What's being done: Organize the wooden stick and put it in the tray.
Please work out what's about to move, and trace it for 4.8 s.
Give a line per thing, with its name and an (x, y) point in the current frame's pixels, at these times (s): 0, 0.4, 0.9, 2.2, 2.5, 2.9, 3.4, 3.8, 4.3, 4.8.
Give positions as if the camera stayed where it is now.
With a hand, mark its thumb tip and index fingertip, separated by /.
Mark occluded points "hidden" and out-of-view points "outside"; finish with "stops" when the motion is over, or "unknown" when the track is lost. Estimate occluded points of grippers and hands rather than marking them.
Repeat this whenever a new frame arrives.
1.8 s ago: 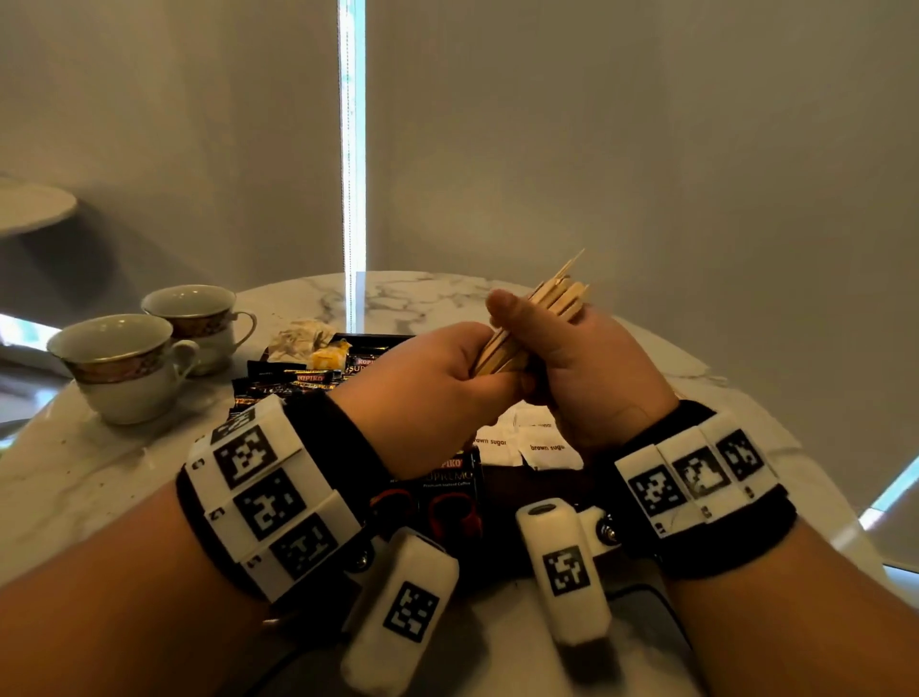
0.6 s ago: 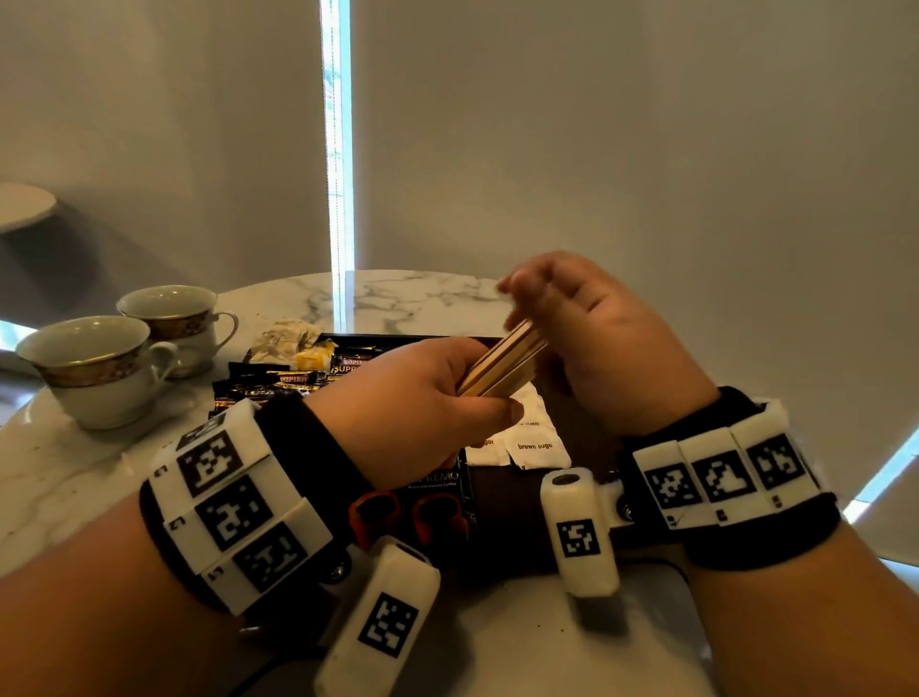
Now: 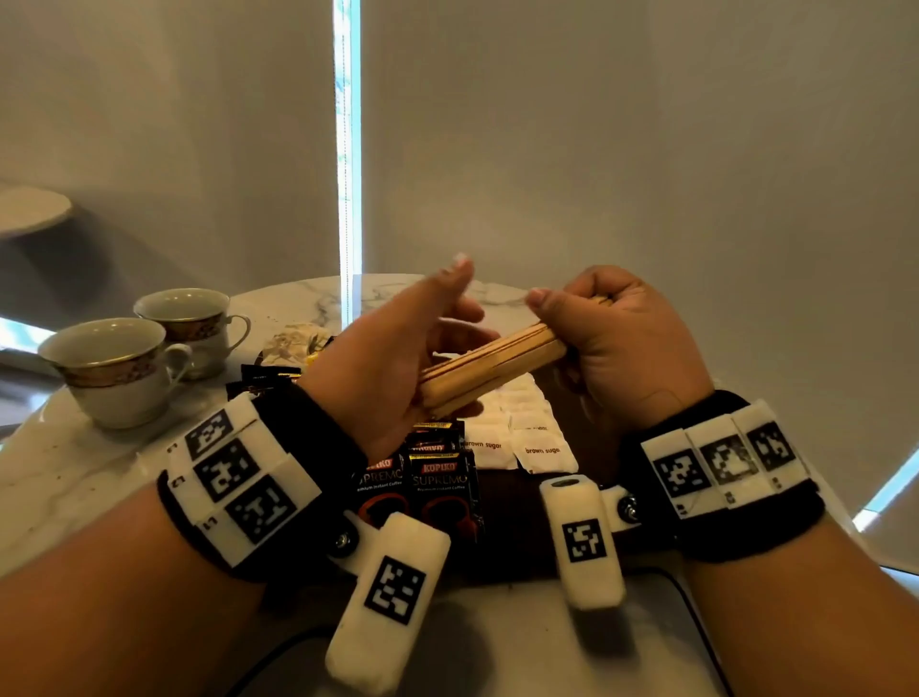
bundle of wooden stir sticks: (517, 355) (490, 337) (463, 334) (481, 374) (479, 400) (482, 389) (505, 366) (494, 340) (475, 338) (498, 344)
left hand: (483, 255)/(489, 323) (358, 212)/(430, 242) (291, 203)/(384, 210) (511, 407)/(505, 386) (517, 432)/(505, 423) (509, 423)/(502, 411) (545, 399)/(504, 353) (360, 165)/(382, 182) (339, 178)/(384, 169) (391, 224)/(460, 225)
right hand: (533, 289)/(566, 315) (524, 271)/(546, 306) (488, 299)/(506, 309) (720, 168)/(560, 216) (619, 284)/(463, 246) (470, 326)/(480, 358) (497, 320)/(520, 356) (525, 286)/(536, 322) (502, 287)/(516, 338) (516, 287)/(528, 328)

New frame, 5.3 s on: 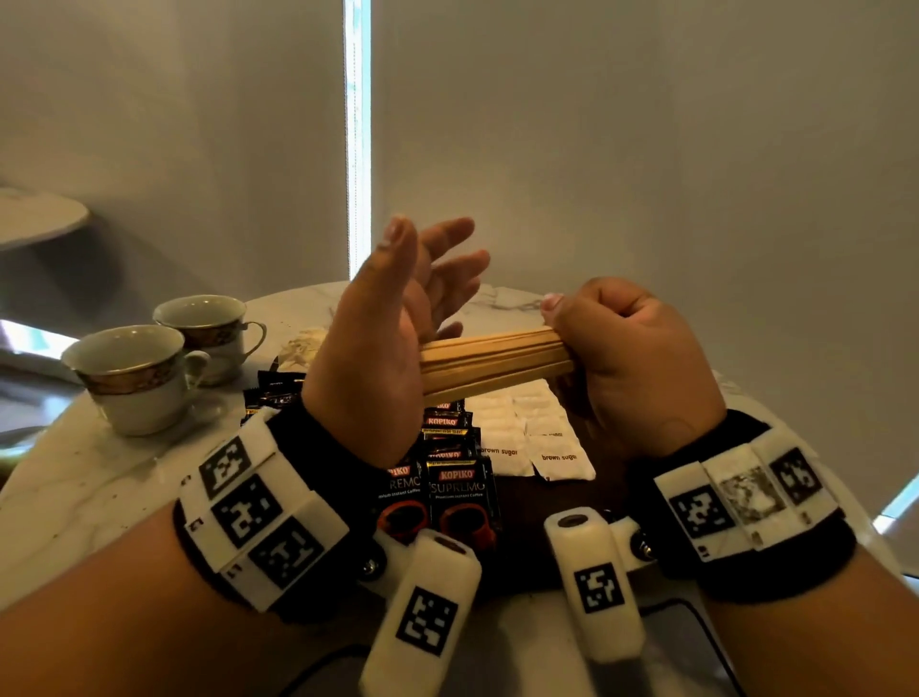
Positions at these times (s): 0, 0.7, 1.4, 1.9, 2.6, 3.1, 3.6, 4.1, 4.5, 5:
bundle of wooden stir sticks: (514, 358) (543, 354) (531, 336) (547, 309) (627, 281) (615, 375) (584, 382) (577, 390) (585, 392) (585, 392)
left hand: (407, 227)/(481, 229) (541, 324)/(512, 377) (522, 304)/(507, 378) (528, 292)/(547, 371) (429, 254)/(472, 334) (334, 233)/(384, 286) (331, 236)/(381, 289) stops
right hand: (542, 296)/(559, 335) (561, 301)/(573, 342) (709, 200)/(588, 252) (579, 284)/(533, 265) (602, 246)/(601, 257) (580, 373)/(609, 370) (552, 385)/(578, 375) (547, 384)/(587, 378) (559, 379)/(587, 379) (634, 379)/(679, 369)

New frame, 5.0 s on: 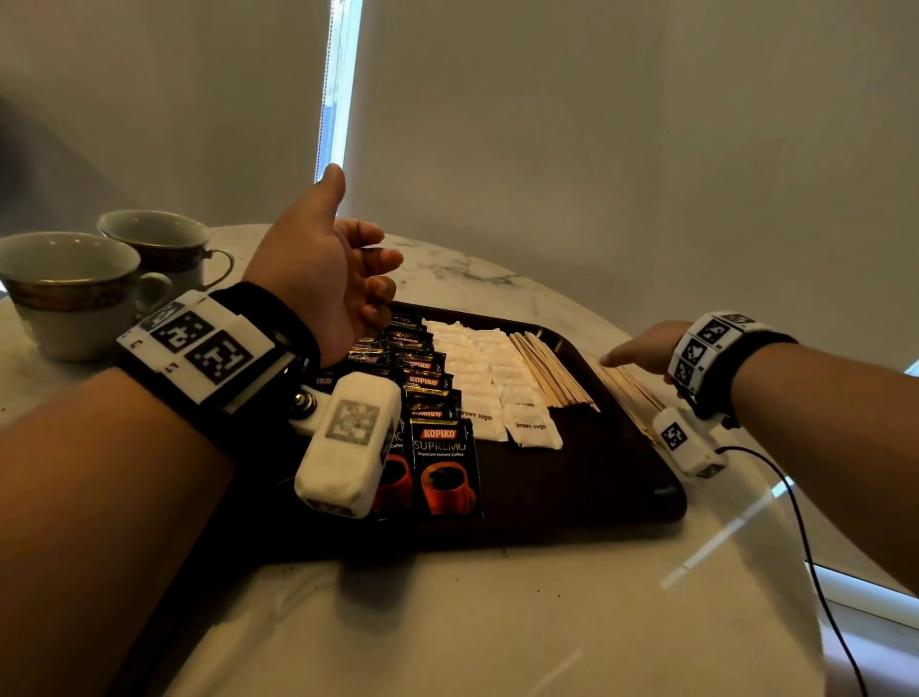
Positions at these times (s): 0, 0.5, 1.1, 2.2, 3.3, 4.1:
bundle of wooden stir sticks: (642, 401) (642, 401) (661, 402) (678, 370) (551, 325) (427, 286)
left hand: (335, 172)/(379, 238) (339, 178)/(382, 242) (342, 181)/(386, 247) (339, 180)/(384, 247) (473, 241)/(461, 252) (427, 215)/(429, 234)
right hand: (601, 362)/(639, 357) (602, 396)/(643, 386) (633, 395)/(666, 391) (659, 371)/(674, 367) (513, 321)/(491, 304) (427, 330)/(421, 335)

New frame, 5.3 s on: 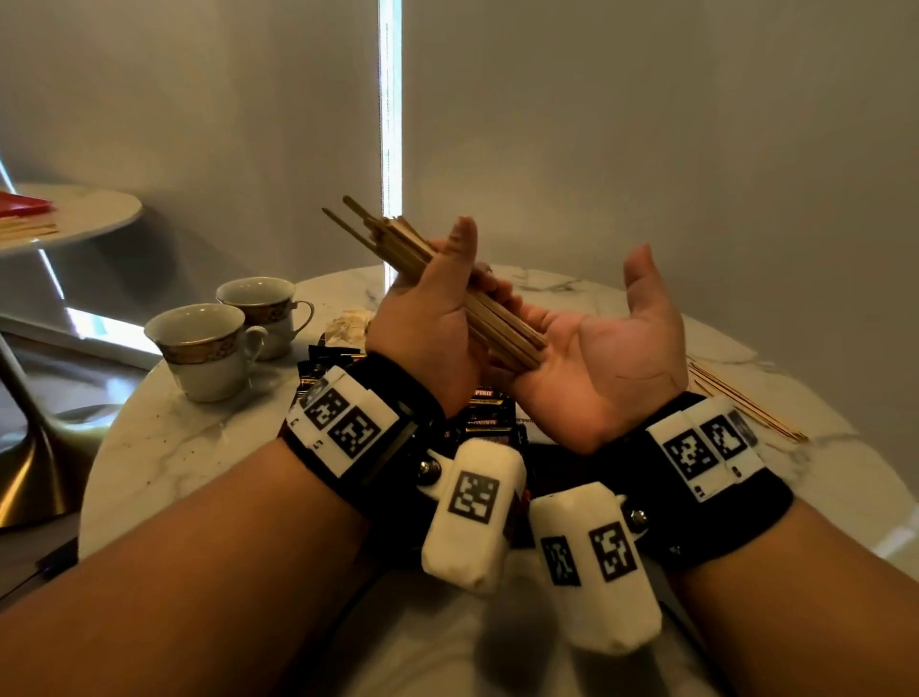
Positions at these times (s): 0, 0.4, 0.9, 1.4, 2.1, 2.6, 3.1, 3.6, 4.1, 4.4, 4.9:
bundle of wooden stir sticks: (457, 295) (483, 303) (545, 337) (539, 350) (530, 364) (449, 251) (492, 262) (549, 340) (536, 349) (542, 365) (500, 296)
left hand: (475, 227)/(476, 262) (543, 288)/(522, 318) (574, 357)/(566, 333) (565, 365)/(574, 348) (576, 381)/(562, 377) (482, 202)/(488, 241) (543, 239)/(529, 264) (597, 359)/(586, 343) (575, 357)/(564, 357) (584, 379)/(578, 367) (545, 257)/(535, 280)
right hand: (630, 240)/(485, 292) (589, 230)/(531, 274) (543, 278)/(535, 312) (622, 219)/(542, 263) (550, 302)/(520, 288) (600, 250)/(491, 331) (622, 233)/(482, 281) (542, 280)/(569, 296) (759, 172)/(636, 200) (685, 241)/(539, 222) (649, 206)/(549, 268)

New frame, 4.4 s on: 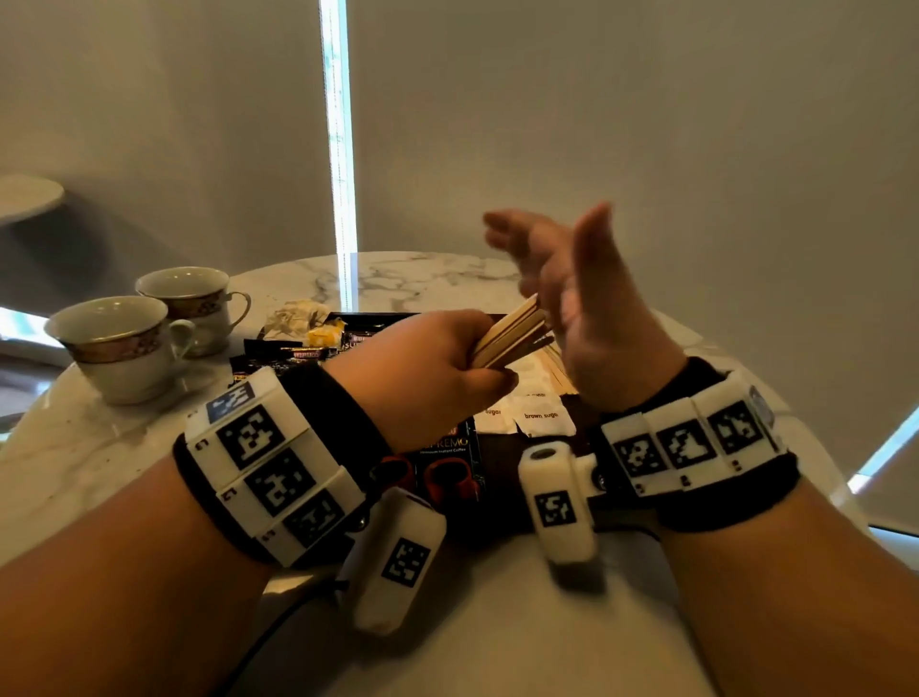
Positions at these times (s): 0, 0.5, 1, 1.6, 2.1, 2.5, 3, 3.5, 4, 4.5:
bundle of wooden stir sticks: (482, 354) (434, 282) (427, 287) (419, 309) (365, 263) (417, 273) (431, 298) (437, 327) (451, 321) (406, 284)
left hand: (525, 367)/(519, 355) (479, 240)/(470, 265) (448, 220)/(449, 257) (443, 227)/(444, 246) (363, 145)/(356, 210) (436, 176)/(426, 220) (433, 166)/(428, 250) (300, 133)/(390, 154) (448, 240)/(456, 234) (436, 235)/(430, 291)
right hand: (606, 219)/(475, 205) (584, 188)/(490, 253) (427, 349)/(409, 339) (425, 384)/(413, 368) (516, 253)/(429, 332) (517, 244)/(405, 302) (460, 323)/(423, 350) (436, 373)/(449, 370) (444, 367)/(447, 363) (513, 237)/(428, 336)

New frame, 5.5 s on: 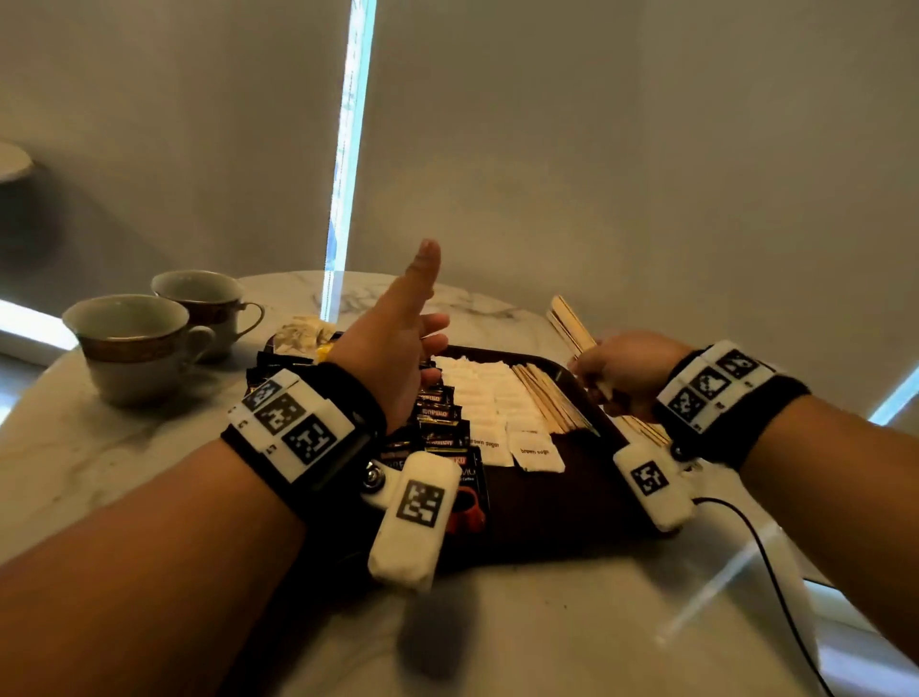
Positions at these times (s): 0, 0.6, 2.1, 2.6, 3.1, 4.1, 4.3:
bundle of wooden stir sticks: (599, 366) (562, 389) hidden hidden hidden hidden hidden
thin bundle of wooden stir sticks: hidden hidden (631, 406) (641, 398) (612, 322) (452, 317) (455, 318)
left hand: (431, 237)/(439, 277) (429, 240)/(438, 293) (416, 256)/(434, 299) (396, 252)/(430, 301) (447, 284)/(449, 309) (453, 286)/(474, 297) (450, 277)/(469, 288)
right hand: (574, 368)/(574, 379) (549, 403)/(568, 404) (630, 416)/(649, 412) (637, 401)/(645, 421) (600, 306)/(587, 305) (459, 354)/(444, 342) (467, 350)/(449, 351)

